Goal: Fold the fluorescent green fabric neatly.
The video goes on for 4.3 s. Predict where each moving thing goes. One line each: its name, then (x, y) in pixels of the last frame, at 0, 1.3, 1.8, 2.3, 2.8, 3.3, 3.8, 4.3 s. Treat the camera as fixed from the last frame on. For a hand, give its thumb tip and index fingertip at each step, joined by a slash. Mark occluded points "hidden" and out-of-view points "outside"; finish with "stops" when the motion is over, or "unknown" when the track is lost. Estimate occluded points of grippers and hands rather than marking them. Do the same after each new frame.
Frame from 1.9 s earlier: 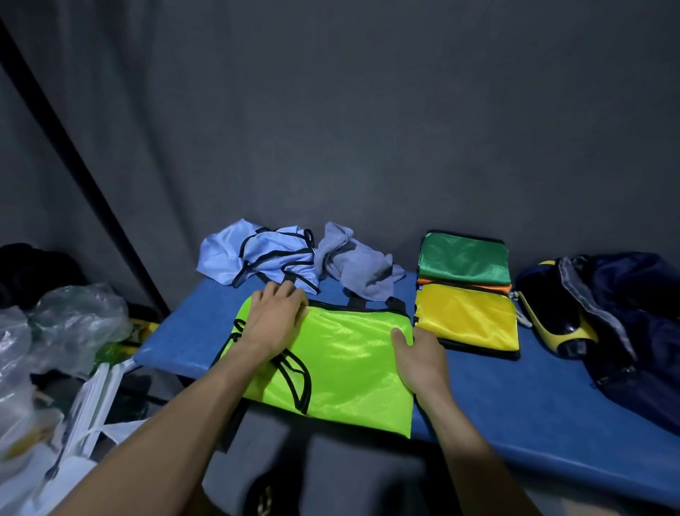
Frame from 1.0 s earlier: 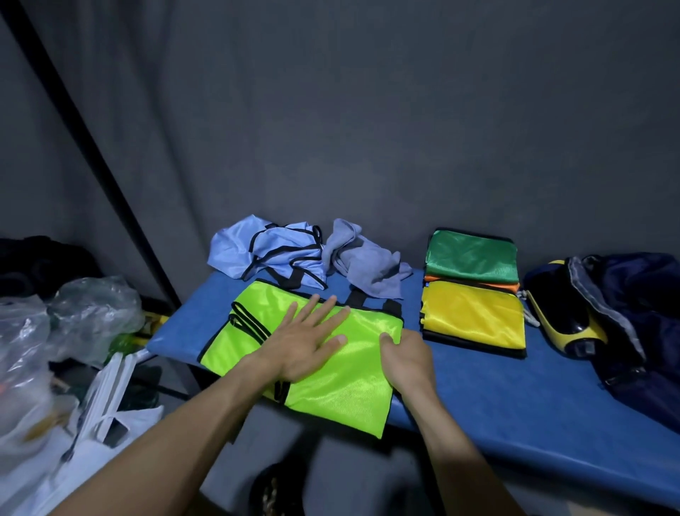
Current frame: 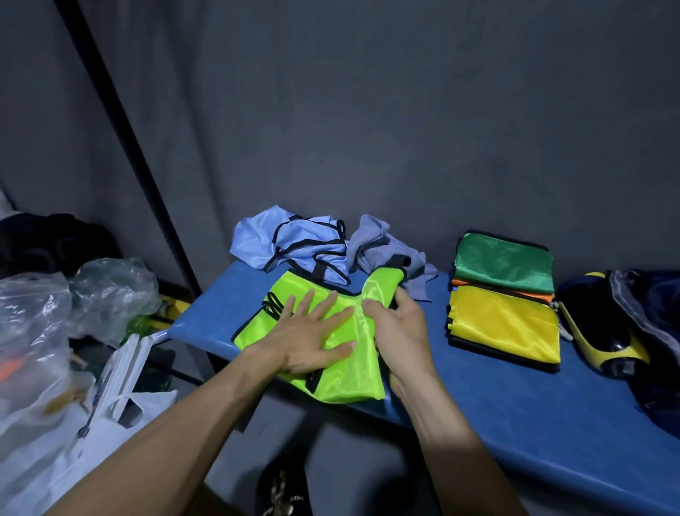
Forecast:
fluorescent green fabric vest: (329, 340) (306, 317) (310, 309) (360, 302) (363, 334) (355, 334) (358, 329) (362, 328)
left hand: (355, 351)/(353, 308) (283, 295)/(283, 275) (286, 388)/(294, 333) (322, 244)/(322, 242) (343, 286)/(325, 299) (334, 282)/(323, 294) (336, 276)/(327, 283) (333, 319)/(327, 302)
right hand: (365, 305)/(365, 303) (307, 400)/(286, 349) (310, 363)/(299, 342) (399, 236)/(390, 248) (395, 332)/(412, 298) (364, 339)/(368, 304) (370, 377)/(356, 350) (369, 379)/(351, 339)

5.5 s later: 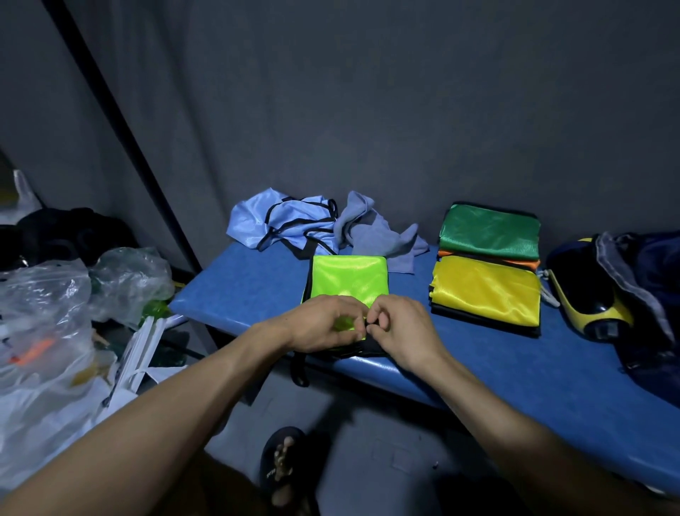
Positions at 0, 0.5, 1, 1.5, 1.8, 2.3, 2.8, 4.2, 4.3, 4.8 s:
fluorescent green fabric vest: (347, 289) (342, 302) (339, 303) (340, 303) (345, 300) (344, 301) (338, 301) (337, 311) stops
left hand: (360, 336)/(360, 335) (285, 352)/(290, 368) (303, 368)/(293, 388) (310, 399)/(306, 372) (312, 364)/(314, 357) (319, 320)/(313, 311) (320, 356)/(319, 320) (308, 284)/(297, 287) (311, 285)/(312, 279) (313, 275)/(303, 291)
right hand: (372, 330)/(372, 328) (353, 327)/(357, 331) (336, 361)/(338, 345) (335, 351)/(341, 339) (338, 359)/(338, 341) (352, 370)/(329, 324) (380, 348)/(352, 326) (368, 279)/(371, 290) (366, 279)/(370, 289) (372, 281)/(375, 288)

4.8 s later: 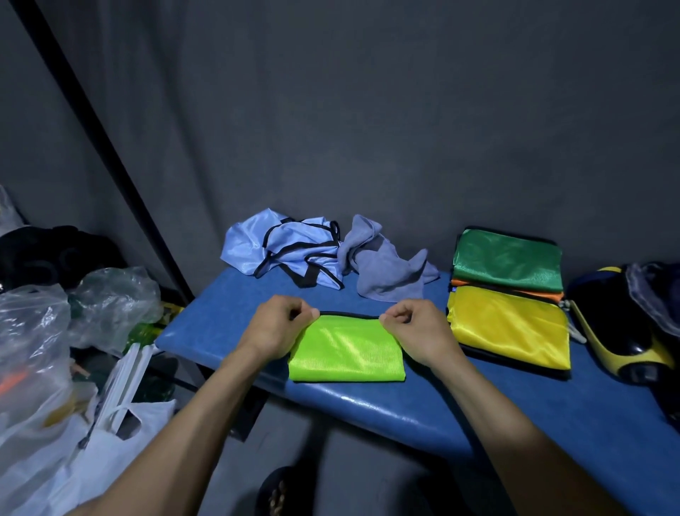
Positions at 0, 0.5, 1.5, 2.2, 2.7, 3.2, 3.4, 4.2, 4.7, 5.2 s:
fluorescent green fabric vest: (346, 348) (342, 345) (343, 345) (341, 348) (346, 348) (349, 349) (349, 349) (346, 344) (370, 348) (487, 311)
left hand: (317, 309)/(306, 326) (309, 301)/(319, 305) (316, 324)/(313, 321) (299, 323)/(309, 323) (311, 310)/(305, 323) (335, 309)/(330, 315) (329, 311)/(325, 323) (321, 310)/(329, 318) (357, 312)/(339, 335) (466, 272)/(462, 288)
right hand: (382, 316)/(385, 323) (389, 323)/(380, 316) (392, 326)/(381, 318) (388, 323)/(378, 318) (387, 313)/(379, 305) (379, 312)/(381, 312) (368, 305)/(390, 314) (355, 304)/(371, 310) (386, 298)/(383, 298) (511, 277)/(516, 281)

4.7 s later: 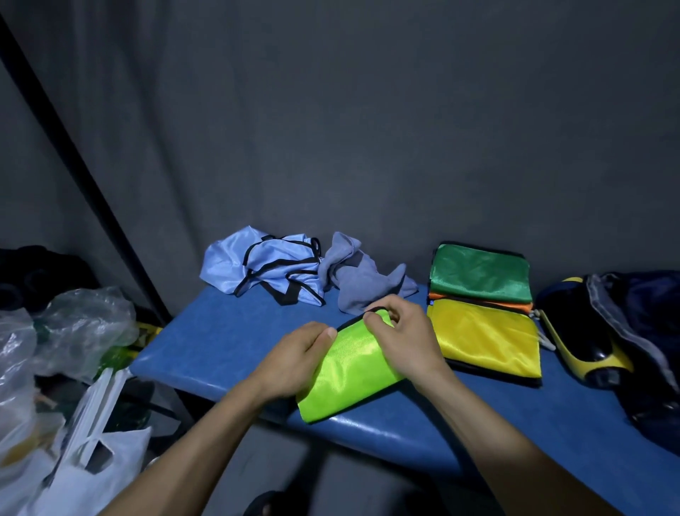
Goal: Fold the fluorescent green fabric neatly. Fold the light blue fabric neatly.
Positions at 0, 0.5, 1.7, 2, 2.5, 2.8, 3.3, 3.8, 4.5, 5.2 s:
fluorescent green fabric vest: (351, 365) (484, 317) (511, 319) (517, 324) (504, 327) (487, 317) (496, 334) stops
light blue fabric vest with black trim: (262, 265) (262, 265) (262, 265) (262, 265) (262, 265) (262, 265) (261, 262) (274, 280) (262, 374) (315, 389)
left hand: (337, 329)/(320, 353) (441, 286)/(437, 302) (473, 307)/(480, 303) (479, 316)/(479, 304) (473, 325)/(472, 305) (457, 303)/(464, 290) (294, 293)/(292, 285) (323, 337)/(297, 329) (158, 266)/(157, 267) (320, 347)/(302, 334)
right hand: (366, 314)/(363, 315) (482, 290)/(487, 294) (492, 324)/(488, 307) (496, 325)/(487, 307) (492, 335)/(487, 319) (481, 323)/(487, 317) (412, 325)/(407, 315) (331, 402)/(345, 310) (333, 367)/(340, 384) (343, 316)/(345, 272)

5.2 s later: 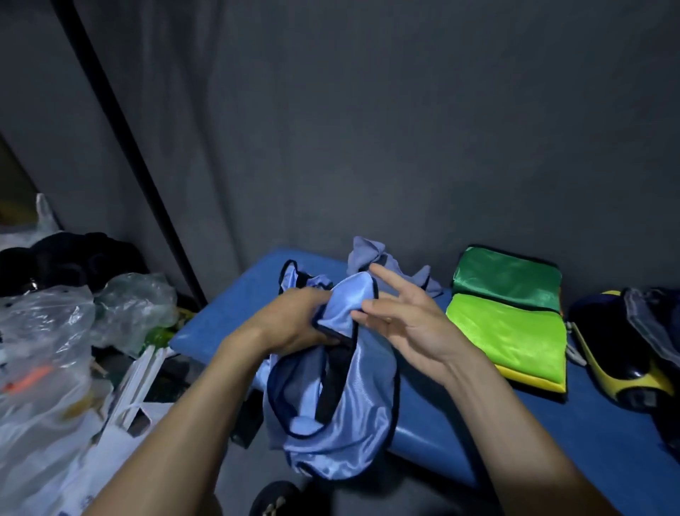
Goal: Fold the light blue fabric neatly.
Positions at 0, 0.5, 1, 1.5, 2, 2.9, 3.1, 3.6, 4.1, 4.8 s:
light blue fabric vest with black trim: (331, 378) (337, 310) (378, 344) (356, 332) (330, 345) (302, 325) (291, 333) (313, 322) (279, 282) (218, 348)
left hand: (339, 338)/(322, 324) (295, 209)/(335, 213) (373, 303)/(362, 322) (279, 285)/(256, 290) (291, 289)/(313, 273) (230, 219)/(241, 224) (227, 213)/(246, 239) (226, 131)/(217, 165) outside (255, 37)/(239, 115)
right hand: (361, 310)/(367, 269) (348, 372)/(339, 341) (393, 271)/(381, 285) (419, 264)/(397, 272) (377, 310)/(379, 311) (375, 333)/(392, 332) (370, 333)/(389, 339) (407, 146)/(410, 147) (417, 47)/outside outside/(318, 16)

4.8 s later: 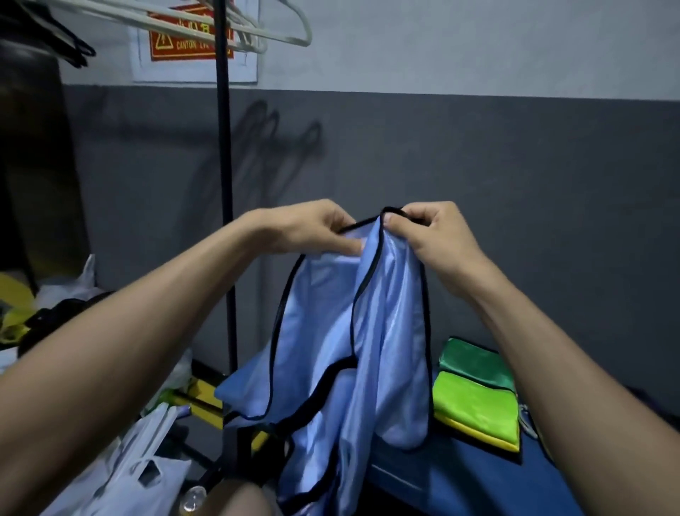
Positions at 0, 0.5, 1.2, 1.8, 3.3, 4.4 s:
light blue fabric vest with black trim: (345, 356) (401, 358) (373, 368) (384, 368) (334, 358) (369, 384)
left hand: (378, 251)/(355, 264) (291, 296)/(284, 303) (387, 217)/(393, 223) (366, 224)/(367, 229) (291, 211)/(294, 210) (276, 259)/(280, 247)
right hand: (382, 214)/(392, 238) (455, 206)/(459, 229) (408, 221)/(438, 242) (393, 231)/(435, 261) (451, 326)/(467, 337) (491, 294)/(492, 288)

